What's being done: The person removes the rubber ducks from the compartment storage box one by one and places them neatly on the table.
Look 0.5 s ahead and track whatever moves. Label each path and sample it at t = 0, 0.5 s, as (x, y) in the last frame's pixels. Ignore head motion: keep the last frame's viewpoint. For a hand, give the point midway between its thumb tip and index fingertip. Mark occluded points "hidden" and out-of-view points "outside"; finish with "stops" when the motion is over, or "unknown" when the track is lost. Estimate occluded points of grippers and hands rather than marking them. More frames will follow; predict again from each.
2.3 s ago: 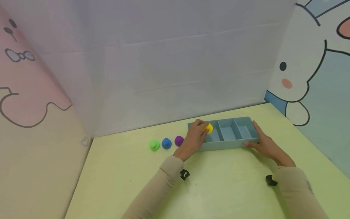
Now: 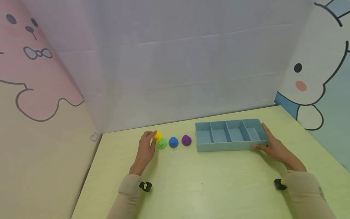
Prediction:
yellow rubber duck: (158, 136) (152, 143)
left hand: (156, 136) (150, 141)

